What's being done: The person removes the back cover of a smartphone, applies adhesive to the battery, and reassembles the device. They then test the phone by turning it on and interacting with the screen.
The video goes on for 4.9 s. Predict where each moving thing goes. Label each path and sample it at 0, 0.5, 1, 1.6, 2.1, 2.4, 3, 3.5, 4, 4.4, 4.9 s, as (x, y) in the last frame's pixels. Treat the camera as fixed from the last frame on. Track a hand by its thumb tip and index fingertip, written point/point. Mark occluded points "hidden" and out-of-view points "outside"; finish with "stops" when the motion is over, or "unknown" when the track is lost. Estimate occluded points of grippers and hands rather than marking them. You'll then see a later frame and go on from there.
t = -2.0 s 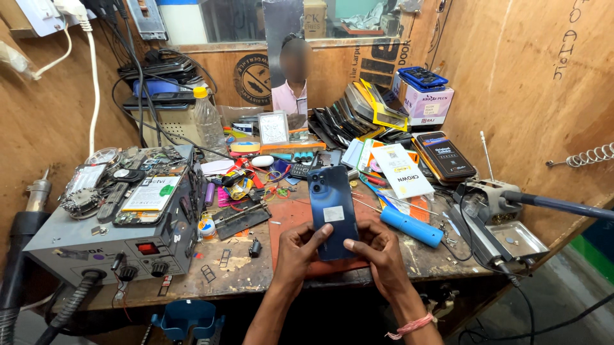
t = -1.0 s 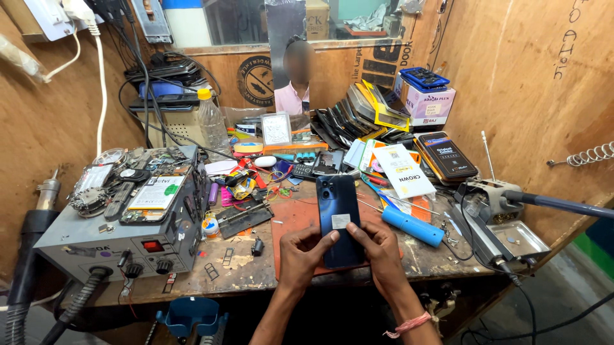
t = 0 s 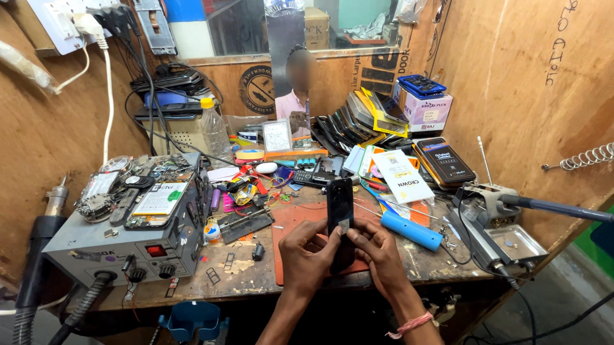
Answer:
dark blue smartphone: (341, 224) (348, 229) (345, 232) (341, 233) (337, 239) (336, 239) (342, 234) (334, 236) (329, 236) (331, 237) (337, 238)
left hand: (337, 231)/(332, 217) (340, 212)/(330, 198) (331, 202)/(331, 198) (316, 202)/(323, 198) (321, 206)/(313, 211) (330, 206)/(333, 195) (330, 207)/(332, 199) (313, 236)/(311, 222) (317, 235)/(314, 224) (324, 235)/(325, 225) (325, 236)/(329, 225)
right hand: (351, 235)/(345, 225) (354, 236)/(350, 227) (352, 239)/(348, 231) (350, 242)/(347, 232) (344, 250)/(340, 235) (343, 250)/(339, 235) (352, 240)/(351, 229) (341, 243)/(341, 229) (333, 240)/(332, 227) (335, 239)/(334, 227) (353, 238)/(350, 227)

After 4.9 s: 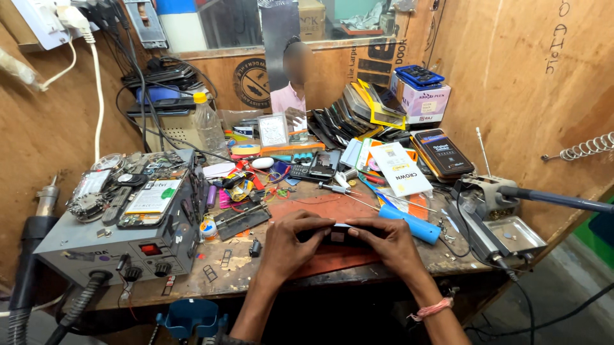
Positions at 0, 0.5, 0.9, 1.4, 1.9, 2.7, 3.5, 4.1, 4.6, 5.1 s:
dark blue smartphone: (338, 234) (349, 233) (353, 231) (353, 224) (344, 227) (337, 227) (341, 220) (351, 216) (343, 266) (358, 235)
left hand: (325, 232)/(328, 220) (340, 233)/(340, 220) (347, 229)/(344, 220) (342, 224)/(341, 211) (334, 218)/(335, 201) (318, 224)/(315, 207) (312, 234)/(312, 223) (314, 215)/(319, 218) (323, 229)/(327, 229) (267, 176)/(266, 175)
right hand: (353, 234)/(351, 222) (362, 236)/(359, 225) (363, 230)/(360, 223) (370, 223)/(371, 209) (346, 226)/(342, 207) (347, 235)/(342, 223) (359, 225)/(379, 202) (358, 219)/(355, 210) (337, 239)/(328, 247) (358, 207)/(348, 208)

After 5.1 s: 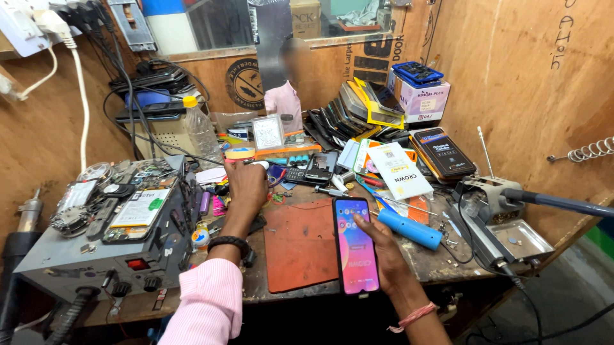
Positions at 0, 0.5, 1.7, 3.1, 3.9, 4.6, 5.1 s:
dark blue smartphone: (356, 246) (355, 247) (372, 261) (354, 260) (323, 301) (345, 274) (332, 292)
yellow rubber band: hidden hidden (341, 237) (308, 259) (311, 268) (300, 264) (306, 267)
left hand: (262, 180)/(261, 180) (265, 174)/(265, 171) (316, 238)/(327, 243) (269, 278)/(266, 300) (321, 295)/(314, 252) (237, 280)/(238, 299) (320, 282)/(314, 264)
right hand: (356, 217)/(345, 217) (356, 218)/(347, 221) (377, 229)/(360, 227) (362, 241)/(349, 234) (322, 297)/(321, 288) (356, 252)/(345, 244) (327, 284)/(321, 269)

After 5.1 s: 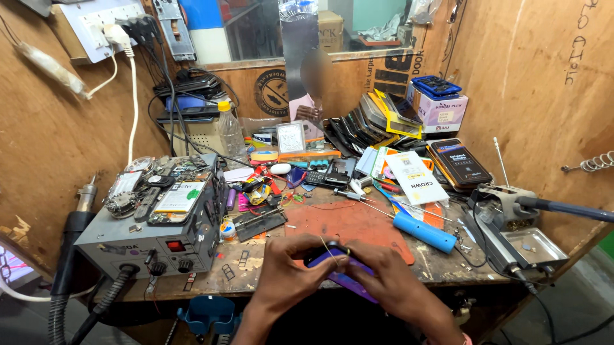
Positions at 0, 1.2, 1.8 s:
dark blue smartphone: (350, 274) (359, 271) (358, 262)
yellow rubber band: (328, 249) (353, 241) (354, 245)
left hand: (340, 262)/(335, 248) (324, 252)/(325, 219) (327, 236)/(328, 223)
right hand: (346, 266)/(341, 254) (358, 246)/(350, 247) (356, 250)/(351, 243)

